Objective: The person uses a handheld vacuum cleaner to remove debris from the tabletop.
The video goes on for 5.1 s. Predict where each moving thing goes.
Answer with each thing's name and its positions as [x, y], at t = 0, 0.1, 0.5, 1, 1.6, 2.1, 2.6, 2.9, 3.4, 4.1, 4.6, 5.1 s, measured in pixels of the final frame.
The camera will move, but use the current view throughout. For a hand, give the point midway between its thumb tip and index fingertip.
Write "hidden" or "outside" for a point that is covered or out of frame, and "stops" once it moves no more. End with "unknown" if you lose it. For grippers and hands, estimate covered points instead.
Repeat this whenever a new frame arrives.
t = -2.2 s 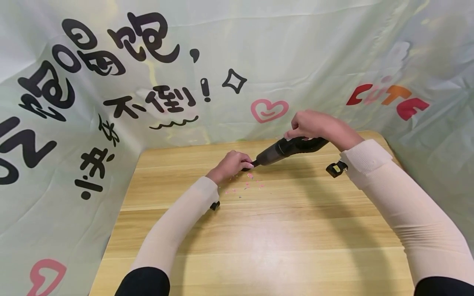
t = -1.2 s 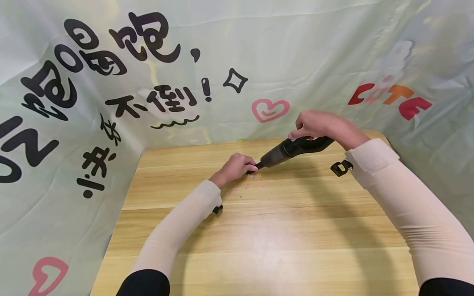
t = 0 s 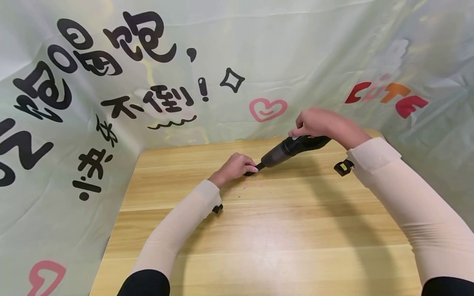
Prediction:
black handheld vacuum cleaner: [290, 147] [290, 148] [290, 148] [293, 152] [297, 153] [303, 155] [305, 155] [307, 156] [310, 158] [312, 161] [311, 164] [306, 164]
left hand: [262, 171] [262, 171] [262, 172] [264, 172] [266, 173] [271, 174] [273, 176] [274, 177] [277, 178] [278, 181] [276, 184] [270, 182]
right hand: [304, 135] [304, 135] [303, 140] [309, 139] [314, 143] [320, 145] [320, 145] [320, 146] [324, 148] [328, 150] [328, 153] [322, 153]

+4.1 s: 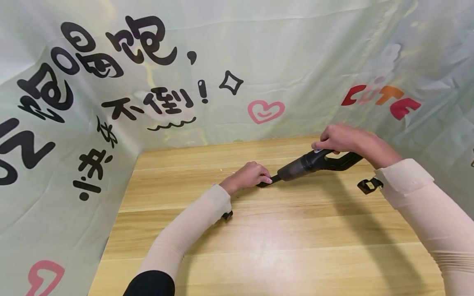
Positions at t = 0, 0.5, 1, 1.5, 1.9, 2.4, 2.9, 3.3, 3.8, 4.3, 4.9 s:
black handheld vacuum cleaner: [310, 162] [308, 165] [303, 165] [299, 163] [300, 164] [298, 165] [295, 167] [292, 168] [291, 172] [290, 174] [286, 170]
left hand: [276, 182] [274, 184] [268, 182] [265, 181] [265, 182] [263, 184] [261, 185] [259, 187] [257, 191] [257, 192] [253, 189]
right hand: [325, 151] [324, 154] [319, 154] [314, 154] [312, 155] [312, 155] [309, 156] [307, 158] [307, 161] [305, 163] [302, 161]

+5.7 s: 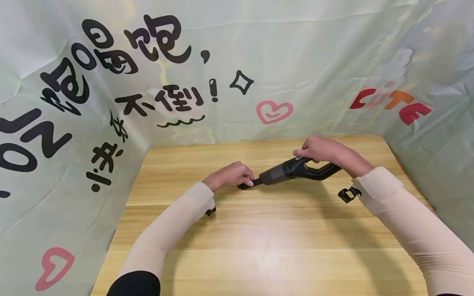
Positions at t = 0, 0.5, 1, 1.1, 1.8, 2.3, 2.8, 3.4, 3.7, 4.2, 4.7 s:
black handheld vacuum cleaner: [291, 169] [288, 168] [289, 170] [289, 170] [287, 173] [285, 173] [284, 174] [282, 174] [282, 175] [281, 174] [291, 170]
left hand: [258, 185] [256, 185] [256, 188] [256, 188] [252, 189] [251, 187] [249, 188] [248, 191] [247, 192] [248, 193] [256, 184]
right hand: [305, 160] [303, 159] [302, 160] [303, 161] [304, 164] [300, 164] stops

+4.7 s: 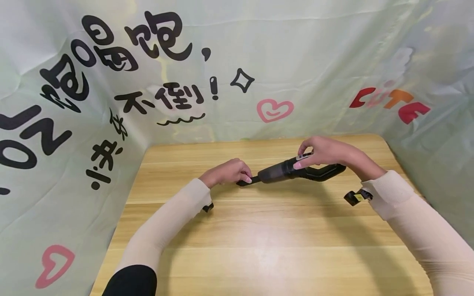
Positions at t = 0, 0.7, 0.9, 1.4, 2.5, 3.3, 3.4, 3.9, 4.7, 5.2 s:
black handheld vacuum cleaner: [291, 169] [302, 172] [303, 173] [303, 178] [295, 176] [295, 175] [295, 174] [295, 172] [291, 169] [289, 167]
left hand: [256, 182] [267, 175] [268, 175] [268, 177] [261, 179] [261, 177] [261, 176] [262, 172] [257, 170] [256, 169]
right hand: [301, 163] [315, 168] [315, 170] [317, 174] [308, 172] [308, 171] [308, 170] [308, 167] [303, 164] [300, 163]

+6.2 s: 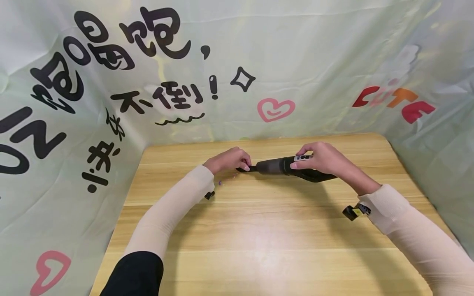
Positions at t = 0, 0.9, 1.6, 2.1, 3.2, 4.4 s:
black handheld vacuum cleaner: [287, 166] [277, 159] [271, 155] [271, 154] [265, 152] [265, 153]
left hand: [254, 169] [247, 165] [242, 164] [241, 164] [235, 170] [228, 168]
right hand: [298, 162] [289, 156] [281, 149] [282, 149] [273, 147] [274, 147]

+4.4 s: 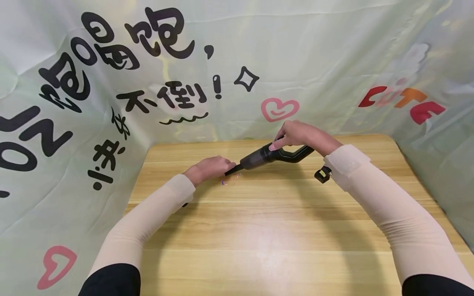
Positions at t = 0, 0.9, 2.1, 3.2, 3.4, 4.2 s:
black handheld vacuum cleaner: [269, 153] [265, 150] [258, 147] [259, 148] [260, 148] [264, 158]
left hand: [231, 168] [235, 174] [233, 176] [236, 180] [236, 180] [237, 185]
right hand: [277, 147] [273, 142] [265, 139] [265, 141] [265, 142] [272, 155]

